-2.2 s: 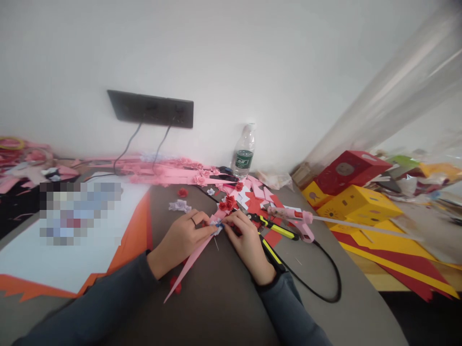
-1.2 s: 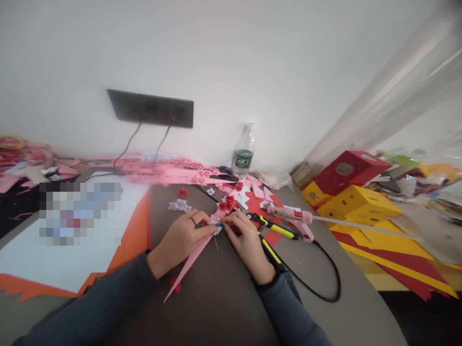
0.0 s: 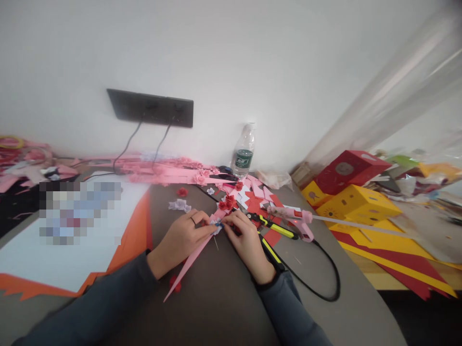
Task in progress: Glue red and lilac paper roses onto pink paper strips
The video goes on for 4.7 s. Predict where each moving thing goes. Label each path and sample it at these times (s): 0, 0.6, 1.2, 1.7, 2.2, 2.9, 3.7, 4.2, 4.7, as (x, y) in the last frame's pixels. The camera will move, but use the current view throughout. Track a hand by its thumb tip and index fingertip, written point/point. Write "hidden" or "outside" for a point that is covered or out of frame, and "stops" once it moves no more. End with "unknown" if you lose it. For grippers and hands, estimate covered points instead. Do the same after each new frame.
pink hot glue gun: (295, 215) (295, 215) (295, 215) (295, 215) (295, 215) (295, 215) (295, 215) (295, 215) (335, 222)
small lilac paper rose: (188, 209) (188, 209) (188, 209) (188, 209) (188, 209) (188, 211) (187, 214) (190, 226) (177, 240)
left hand: (211, 228)/(217, 229) (211, 228)/(216, 229) (212, 228)/(217, 229) (211, 229)/(217, 230) (211, 229)/(217, 230) (189, 206)/(196, 204) (185, 212)/(188, 210) (186, 225)/(190, 224) (173, 242)/(177, 243)
right hand: (226, 222)/(221, 226) (225, 223)/(221, 226) (225, 223)/(220, 226) (224, 224)/(220, 226) (224, 223)/(220, 226) (233, 221)/(228, 219) (240, 223)/(235, 225) (301, 230)/(304, 226) (315, 226)/(320, 236)

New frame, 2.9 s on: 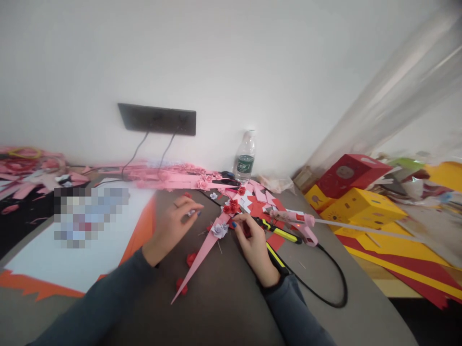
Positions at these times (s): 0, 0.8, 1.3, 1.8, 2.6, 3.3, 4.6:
pink hot glue gun: (297, 219) (297, 219) (297, 219) (337, 225) (240, 276) (237, 275) (251, 279)
small lilac paper rose: (192, 215) (192, 218) (194, 229) (182, 244) stops
left hand: (193, 210)/(200, 208) (190, 216)/(192, 214) (191, 229)/(195, 228) (179, 245)/(182, 246) (178, 245)/(179, 249) stops
right hand: (236, 225)/(232, 223) (243, 227)/(238, 229) (305, 234)/(309, 230) (318, 230)/(325, 240) (241, 290)/(243, 315) (236, 288)/(246, 320) (248, 293)/(253, 314)

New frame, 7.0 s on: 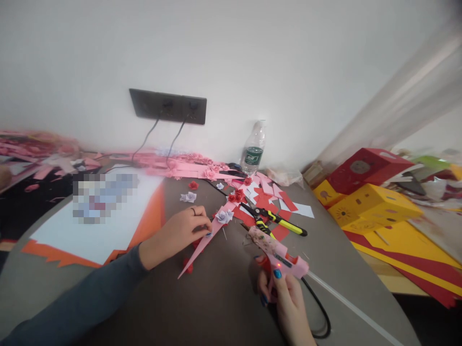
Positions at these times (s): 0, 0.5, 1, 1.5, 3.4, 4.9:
pink hot glue gun: (279, 257) (282, 257) (282, 256) (258, 271) (256, 265) (267, 257)
lilac paper rose: (183, 197) (183, 197) (183, 196) (176, 207) (197, 238) (205, 246)
left hand: (209, 227)/(210, 235) (200, 217)/(203, 221) (183, 200)/(187, 193) (176, 206)/(178, 207) (188, 232)/(194, 238) (201, 242)/(202, 250)
right hand: (275, 268)/(254, 271) (277, 268)/(256, 270) (278, 270)/(259, 277) (256, 285)/(244, 284) (250, 280)/(240, 272) (264, 269)/(246, 274)

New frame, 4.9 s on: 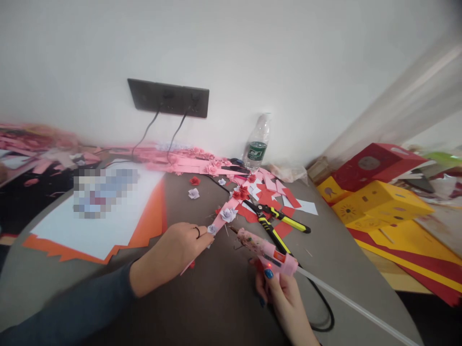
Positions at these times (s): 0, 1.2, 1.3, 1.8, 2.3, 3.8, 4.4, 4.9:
pink hot glue gun: (271, 255) (321, 208) (317, 208) (305, 206) stops
left hand: (202, 238)/(204, 247) (186, 243)/(179, 248) (186, 243)/(179, 248) (187, 251)/(180, 255) (194, 245)/(190, 250) (203, 239)/(204, 247) stops
right hand: (268, 266)/(248, 271) (316, 216)/(315, 226) (313, 216)/(312, 225) (302, 216)/(305, 216) (321, 239)/(323, 247) (214, 227)/(216, 229) stops

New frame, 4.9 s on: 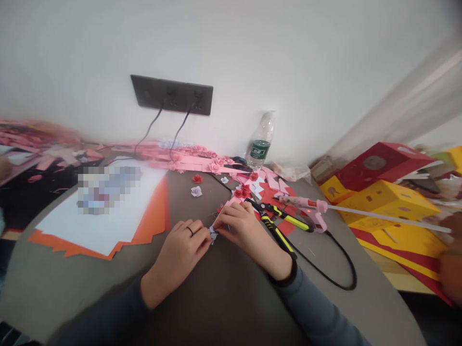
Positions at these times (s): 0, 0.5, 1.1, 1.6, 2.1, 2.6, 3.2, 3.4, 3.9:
tiny pale lilac paper rose: (224, 180) (224, 180) (224, 180) (224, 180) (224, 180) (224, 180) (226, 179) (226, 179) (214, 195)
left hand: (207, 235)/(206, 243) (206, 235)/(206, 241) (206, 236)/(207, 241) (207, 236)/(208, 240) (204, 234)/(205, 239) (207, 184)/(215, 180) (222, 180)/(227, 183) (221, 180)/(226, 183) (212, 196)/(215, 194)
right hand: (215, 227)/(217, 230) (214, 228)/(216, 230) (220, 228)/(222, 230) (218, 226)/(218, 230) (229, 227)/(228, 231) (251, 271)/(258, 290) (256, 270)/(265, 289) stops

